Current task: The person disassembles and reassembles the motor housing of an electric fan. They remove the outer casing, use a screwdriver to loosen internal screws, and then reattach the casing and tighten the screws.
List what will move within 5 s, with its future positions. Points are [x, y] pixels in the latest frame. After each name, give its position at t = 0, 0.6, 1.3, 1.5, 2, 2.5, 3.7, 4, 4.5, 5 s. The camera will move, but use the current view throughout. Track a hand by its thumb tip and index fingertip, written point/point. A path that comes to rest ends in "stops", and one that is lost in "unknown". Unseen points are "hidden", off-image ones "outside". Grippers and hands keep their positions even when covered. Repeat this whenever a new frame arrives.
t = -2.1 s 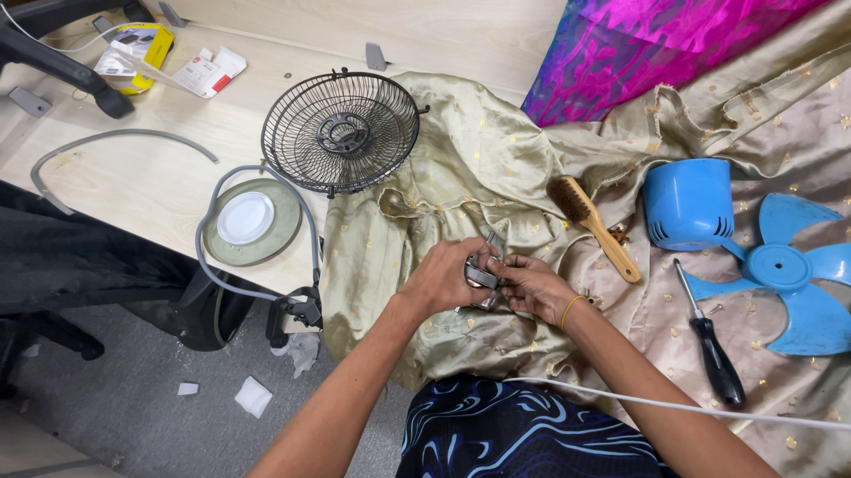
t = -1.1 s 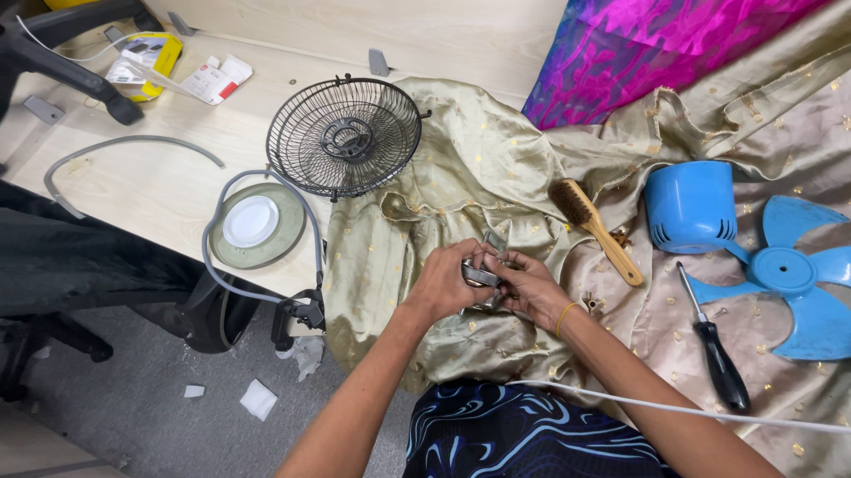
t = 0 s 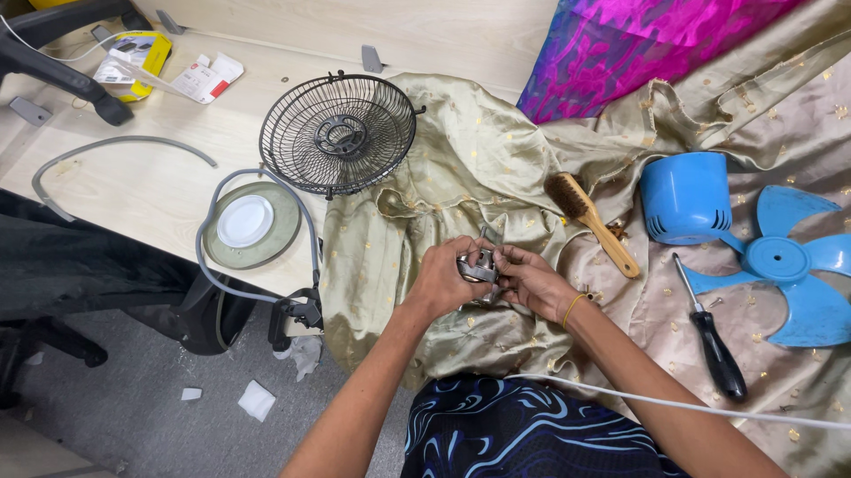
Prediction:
left hand: [490, 288]/[464, 268] [488, 292]/[464, 274] [489, 288]/[466, 268] [490, 289]/[465, 268] [491, 285]/[468, 267] [491, 281]/[477, 261] [489, 272]/[469, 246] [487, 270]/[471, 242] [477, 257]/[467, 237] [483, 273]/[460, 238]
right hand: [497, 254]/[492, 255] [494, 254]/[499, 258] [486, 251]/[484, 258] [491, 245]/[483, 257] [489, 250]/[484, 252] [488, 255]/[486, 249] [478, 267]/[486, 249] [468, 267]/[479, 252] [452, 277]/[472, 260] [462, 269]/[486, 242]

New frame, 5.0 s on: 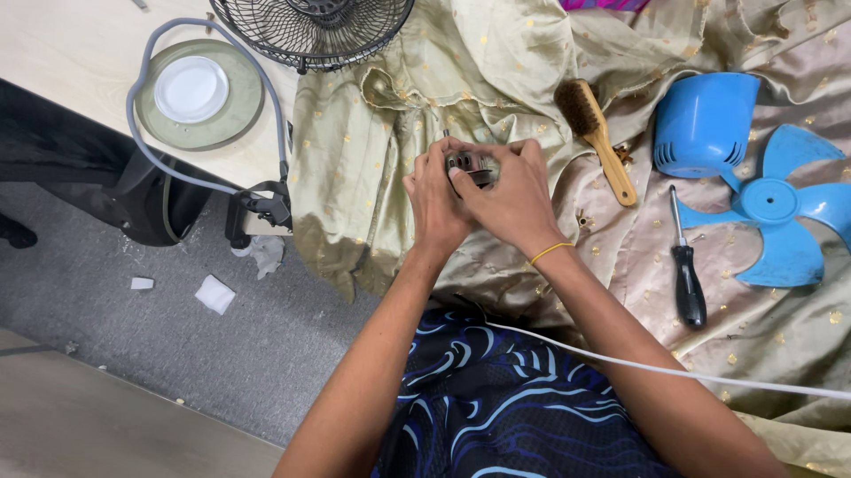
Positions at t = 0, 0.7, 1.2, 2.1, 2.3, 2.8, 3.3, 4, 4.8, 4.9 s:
metal fan motor: [468, 173] [464, 173] [461, 185] [461, 185] [461, 185] [461, 185] [461, 185] [484, 188] [468, 169] [468, 169]
long thin screw: hidden hidden hidden [625, 227] [625, 227] hidden hidden hidden [574, 198] [586, 207]
left hand: [480, 187]/[459, 144] [489, 184]/[462, 148] [607, 292]/[614, 285] [574, 268]/[575, 248] [557, 258]/[563, 236] [574, 257]/[588, 248] [447, 231]/[422, 171] [492, 208]/[494, 166] [545, 180]/[550, 163] [535, 186]/[540, 157]
right hand: [458, 181]/[486, 151] [523, 201]/[538, 182] [615, 266]/[627, 246] [630, 261]/[638, 257] [633, 257]/[640, 253] [615, 238]/[624, 236] [616, 236]/[625, 231] [567, 185]/[566, 181] [574, 178]/[566, 172] [587, 190]/[576, 180]

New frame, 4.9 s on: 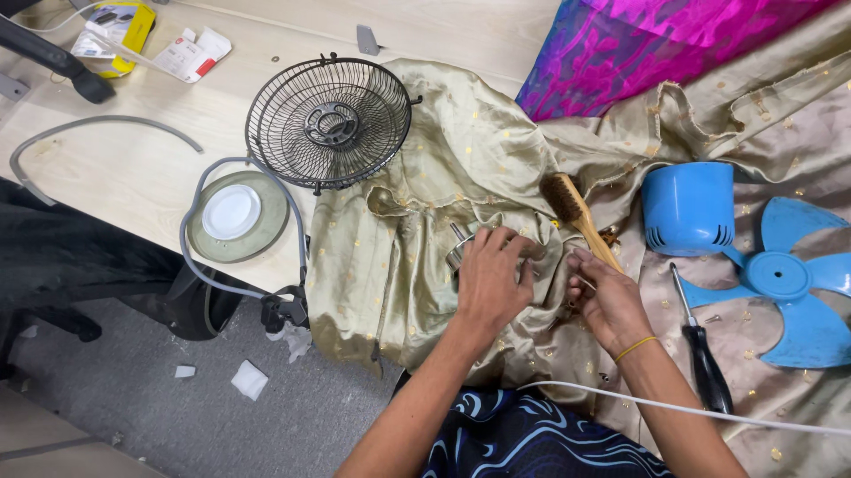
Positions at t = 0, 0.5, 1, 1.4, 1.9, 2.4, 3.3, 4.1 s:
metal fan motor: [465, 256] [481, 263] [461, 275] [474, 283] [453, 285] [453, 285] [484, 290] [479, 287]
long thin screw: [585, 281] [558, 276] [531, 270] [532, 253] [495, 242] [489, 258] [522, 279] [497, 282]
left hand: [528, 269]/[530, 243] [491, 290]/[469, 233] [481, 300]/[447, 249] [494, 308]/[467, 261] [501, 252]/[498, 241] [502, 257]/[504, 249] [505, 308]/[479, 265] [495, 308]/[481, 270]
right hand: [586, 264]/[575, 255] [636, 277]/[629, 283] [536, 282]/[546, 269] [532, 264]/[533, 266] [507, 255]/[503, 253] [514, 269]/[498, 273] [528, 292]/[530, 284] [506, 295]/[504, 289]

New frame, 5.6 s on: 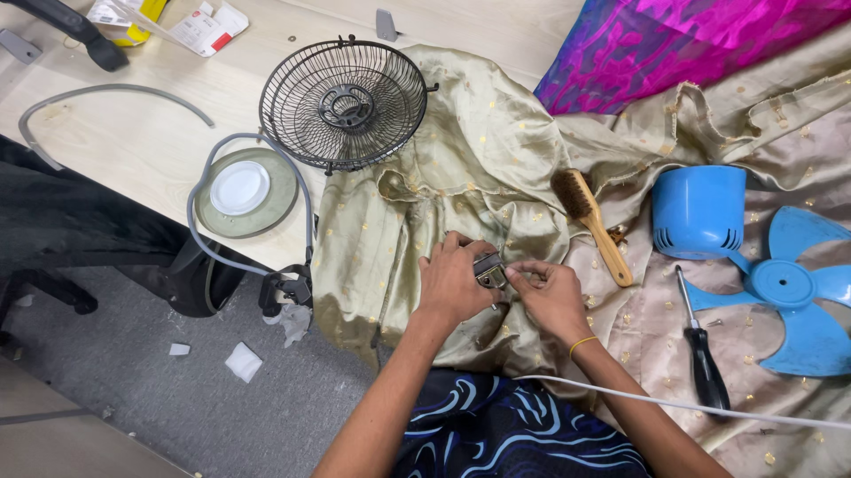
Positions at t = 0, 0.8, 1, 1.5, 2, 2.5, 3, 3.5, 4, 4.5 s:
left hand: [495, 298]/[493, 257] [503, 281]/[496, 255] [504, 279]/[497, 259] [502, 284]/[499, 263] [500, 297]/[514, 281] [504, 298]/[515, 274] [504, 299]/[513, 277] stops
right hand: [509, 274]/[511, 271] [504, 272]/[502, 260] [507, 275]/[508, 267] [541, 270]/[534, 254] [563, 258]/[558, 250] [560, 262]/[546, 265] [542, 263]/[536, 256] [523, 261]/[521, 255] [522, 272]/[520, 265] [526, 268]/[527, 261]

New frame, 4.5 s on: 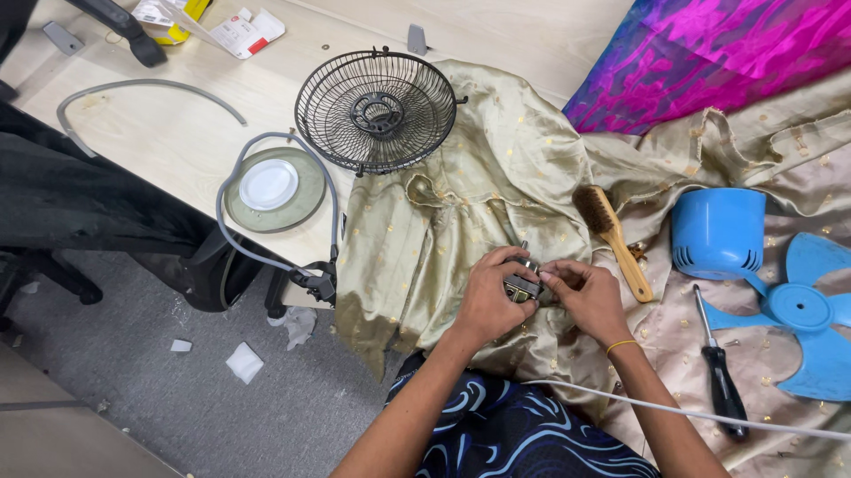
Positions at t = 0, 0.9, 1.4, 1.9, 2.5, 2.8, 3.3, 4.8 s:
left hand: [532, 307]/[532, 283] [530, 303]/[530, 291] [531, 309]/[531, 291] [531, 306]/[528, 291] [535, 299]/[531, 286] [538, 298]/[534, 285] [541, 294]/[533, 283] [544, 286]/[536, 250]

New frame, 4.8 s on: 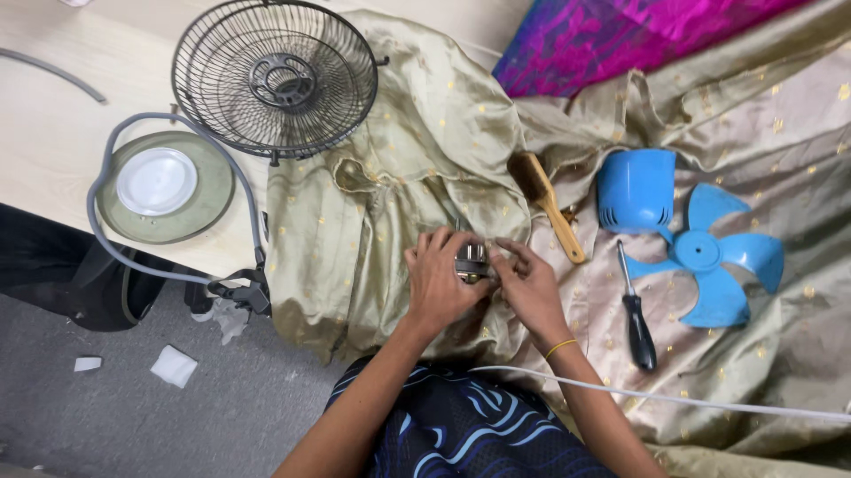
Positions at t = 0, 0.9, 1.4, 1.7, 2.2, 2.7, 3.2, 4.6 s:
left hand: [489, 281]/[478, 245] [489, 290]/[465, 218] [482, 300]/[475, 232] [484, 287]/[470, 240] [477, 258]/[478, 213] [485, 261]/[468, 215] [485, 265]/[477, 228] [495, 301]/[471, 223]
right hand: [492, 256]/[492, 251] [484, 270]/[480, 260] [490, 257]/[485, 248] [497, 247]/[485, 249] [483, 243]/[479, 243] [491, 222]/[487, 237] [492, 232]/[491, 251] [546, 280]/[544, 270]

